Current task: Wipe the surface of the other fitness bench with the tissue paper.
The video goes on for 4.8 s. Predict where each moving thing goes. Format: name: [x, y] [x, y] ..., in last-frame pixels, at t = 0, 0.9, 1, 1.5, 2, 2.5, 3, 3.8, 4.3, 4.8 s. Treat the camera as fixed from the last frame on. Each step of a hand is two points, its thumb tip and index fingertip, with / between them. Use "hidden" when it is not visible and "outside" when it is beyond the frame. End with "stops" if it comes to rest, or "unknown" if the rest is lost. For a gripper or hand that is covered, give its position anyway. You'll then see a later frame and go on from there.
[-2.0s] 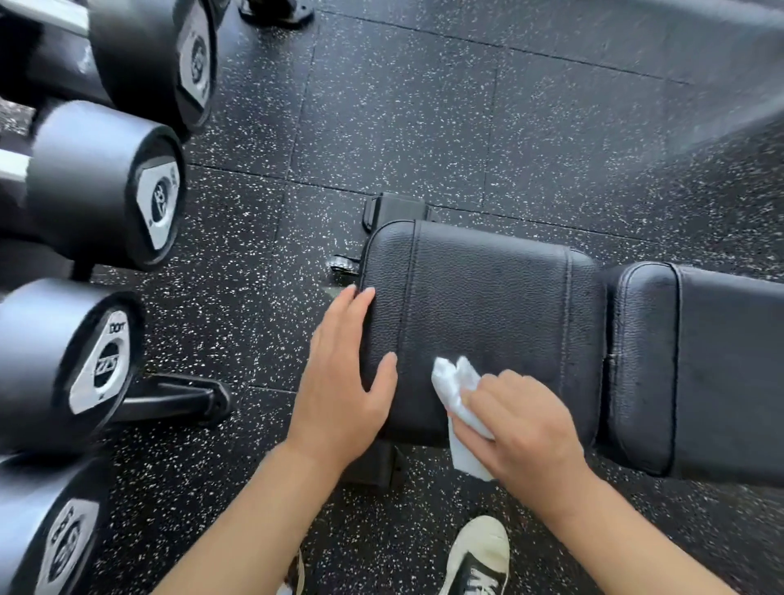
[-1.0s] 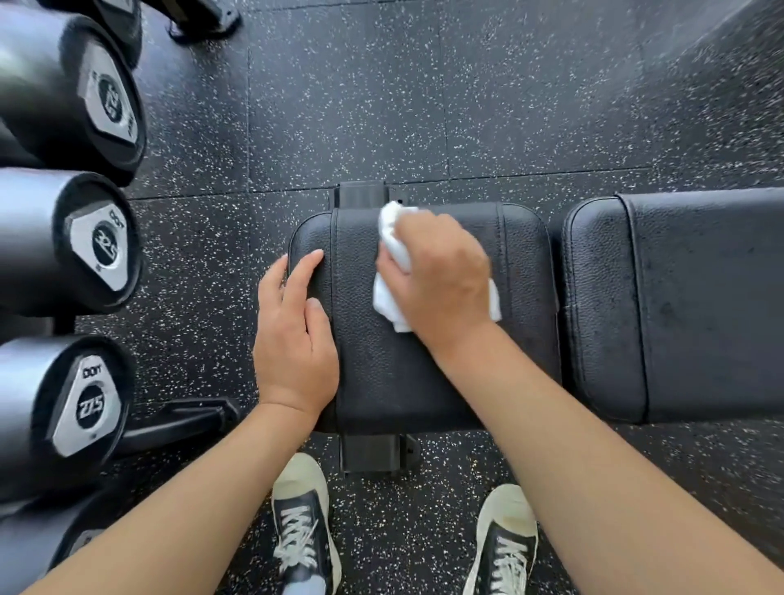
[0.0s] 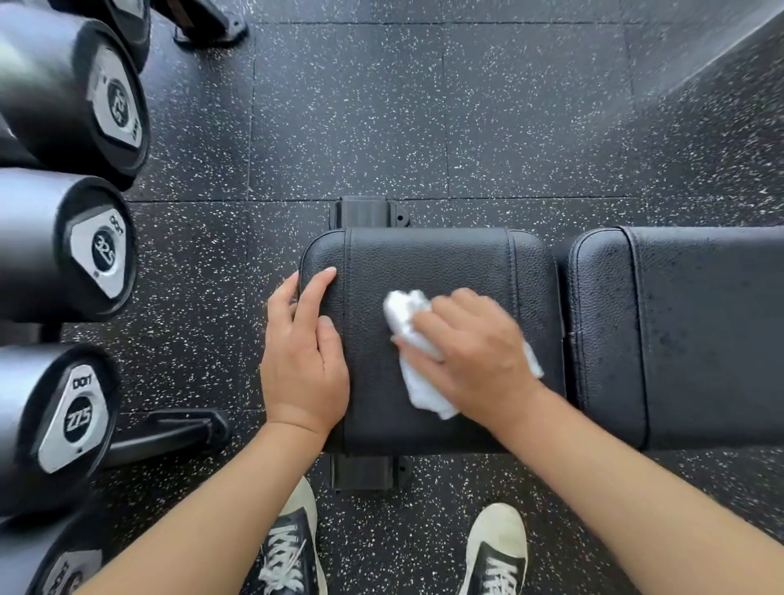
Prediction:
white tissue paper: [431, 356] [514, 261] [512, 268] [528, 385] [521, 302] [512, 248] [509, 407] [502, 237] [423, 237] [505, 237]
left hand: [320, 318]/[327, 271] [360, 342]/[379, 287] [382, 340]/[397, 286] [433, 288]/[434, 243] [432, 290]/[434, 243] [430, 290]/[429, 244] [427, 292]/[425, 245] [426, 294]/[428, 249] [402, 288]/[410, 244] [352, 301]/[353, 253]
right hand: [403, 323]/[430, 328] [510, 227]/[529, 238] [512, 238]/[529, 250] [518, 345]/[530, 341] [521, 264]/[530, 267] [509, 207]/[520, 209] [508, 370]/[509, 379] [492, 196]/[509, 222] [401, 205]/[422, 219] [486, 213]/[509, 225]

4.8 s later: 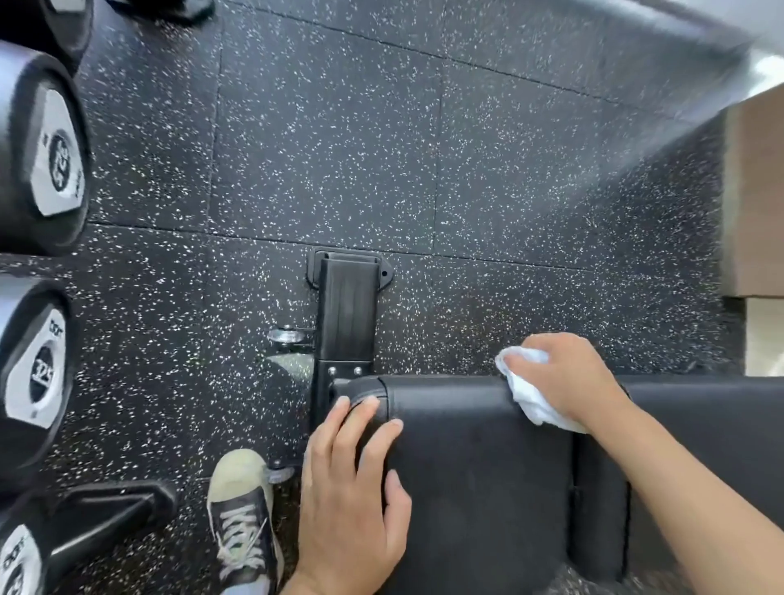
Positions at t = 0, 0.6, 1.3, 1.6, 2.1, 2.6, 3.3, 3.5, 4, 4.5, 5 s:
white tissue paper: [532, 390] [419, 390] [371, 390] [345, 414] [341, 510] [385, 514] [539, 471] [534, 430] [504, 491] [551, 572] [533, 589]
left hand: [389, 472]/[392, 418] [386, 469]/[386, 416] [381, 477]/[325, 447] [355, 568]/[317, 518] outside/[305, 554] [365, 553]/[318, 487] [462, 387]/[444, 390] [460, 386]/[442, 381] [476, 406]/[470, 368] [457, 523]/[494, 471] [459, 520]/[497, 473]
right hand: [514, 358]/[535, 376] [405, 354]/[423, 369] [356, 374]/[376, 375] [308, 401]/[316, 385] [277, 518]/[302, 493] [357, 506]/[393, 502] [525, 446]/[538, 456] [526, 396]/[536, 409] [514, 459]/[520, 456] [582, 559]/[577, 552] [555, 581]/[553, 586]

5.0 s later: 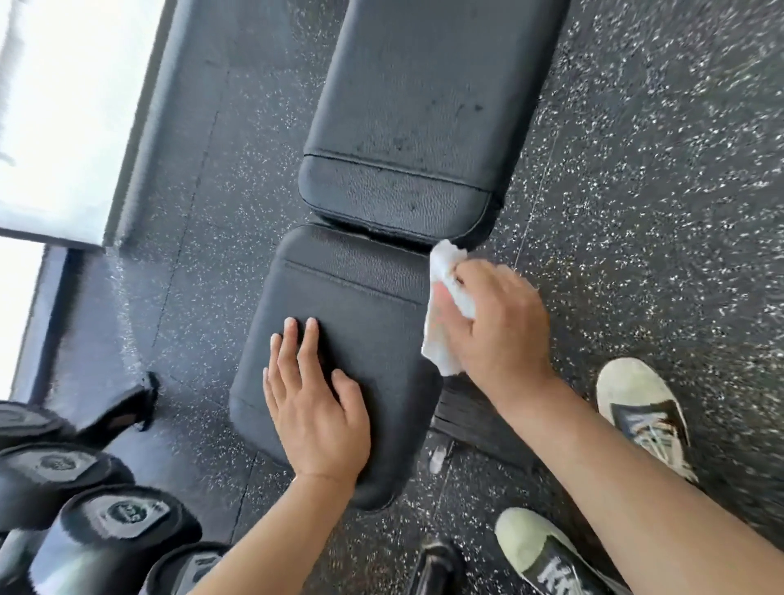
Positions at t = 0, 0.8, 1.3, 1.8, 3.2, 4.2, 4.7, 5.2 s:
white tissue paper: [446, 309] [469, 329] [421, 398] [301, 266] [430, 189] [362, 167] [338, 172] [498, 85]
left hand: [331, 372]/[306, 323] [336, 371]/[307, 324] [335, 373]/[305, 323] [338, 372]/[308, 324] [319, 247]/[301, 226] [321, 250]/[300, 230] [321, 248]/[303, 228] [341, 187]/[296, 178]
right hand: [446, 282]/[458, 283] [485, 299]/[479, 336] [437, 366]/[444, 398] [261, 248]/[276, 235] [379, 192]/[402, 192] [318, 167]/[343, 167] [298, 174]/[313, 167] [456, 81]/[485, 81]

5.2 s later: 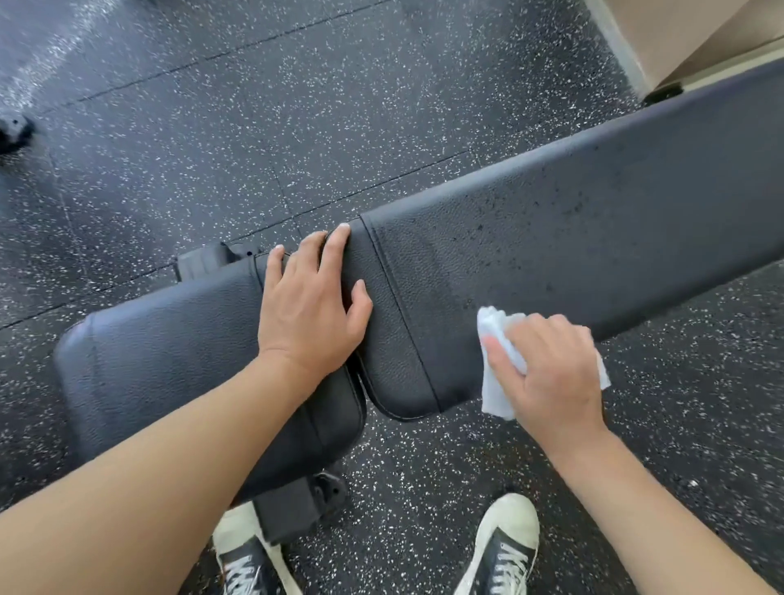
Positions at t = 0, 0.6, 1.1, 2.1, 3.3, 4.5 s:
white tissue paper: [514, 362] [506, 325] [410, 254] [506, 180] [482, 316] [425, 226]
right hand: [498, 328]/[512, 343] [487, 276]/[500, 301] [369, 212]/[388, 231] [471, 137]/[489, 160] [430, 289]/[458, 307] [385, 188]/[404, 205]

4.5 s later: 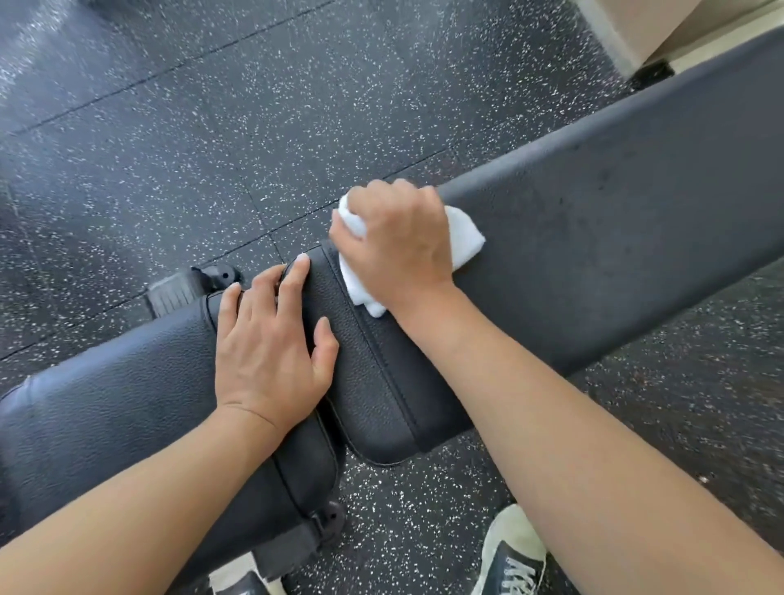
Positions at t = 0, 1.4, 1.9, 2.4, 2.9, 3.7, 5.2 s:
white tissue paper: [392, 249] [640, 306] [708, 274] [567, 287] [618, 285] [629, 297] [658, 283]
left hand: [321, 318]/[294, 260] [441, 239]/[419, 200] [442, 237]/[418, 200] [437, 239]/[413, 197] [440, 237]/[411, 198] [437, 238]/[411, 195] [434, 240]/[410, 197]
right hand: [344, 211]/[366, 228] [595, 266]/[620, 288] [664, 232]/[687, 255] [519, 253]/[547, 269] [569, 247]/[607, 273] [571, 278]/[614, 298] [601, 257]/[631, 276]

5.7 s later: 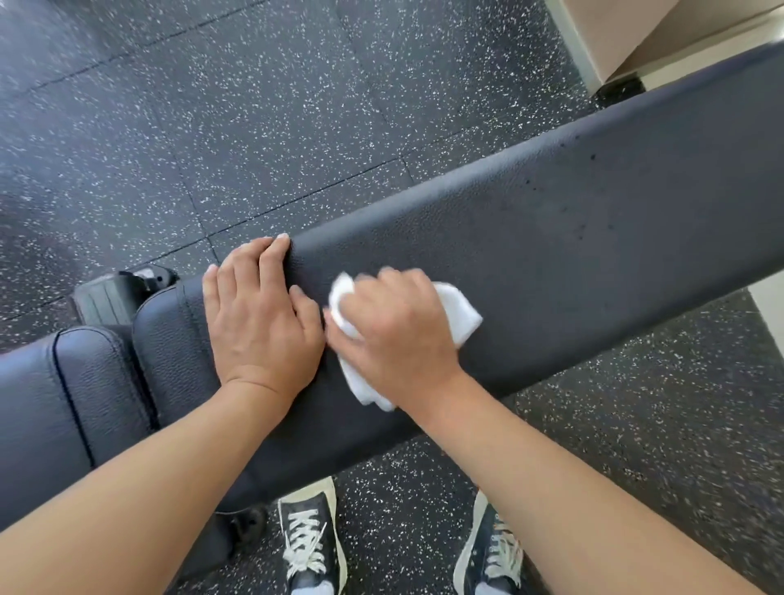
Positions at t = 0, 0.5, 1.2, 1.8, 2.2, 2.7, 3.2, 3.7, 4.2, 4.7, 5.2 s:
white tissue paper: [390, 336] [446, 298] [557, 362] [666, 320] [559, 344] [601, 253] [601, 285] [560, 178] [665, 234] [657, 253] [581, 231]
left hand: [294, 290]/[275, 242] [294, 288]/[275, 241] [440, 256]/[426, 198] [456, 196]/[426, 176] [456, 198]/[427, 176] [452, 201]/[425, 180] stops
right hand: [335, 301]/[357, 313] [408, 261]/[428, 278] [521, 314]/[546, 345] [636, 271]/[654, 296] [513, 310]/[527, 329] [546, 213]/[576, 226] [552, 237]/[573, 269] [520, 123]/[533, 143] [637, 174]/[650, 212] [618, 221]/[635, 224] [545, 182]/[563, 194]

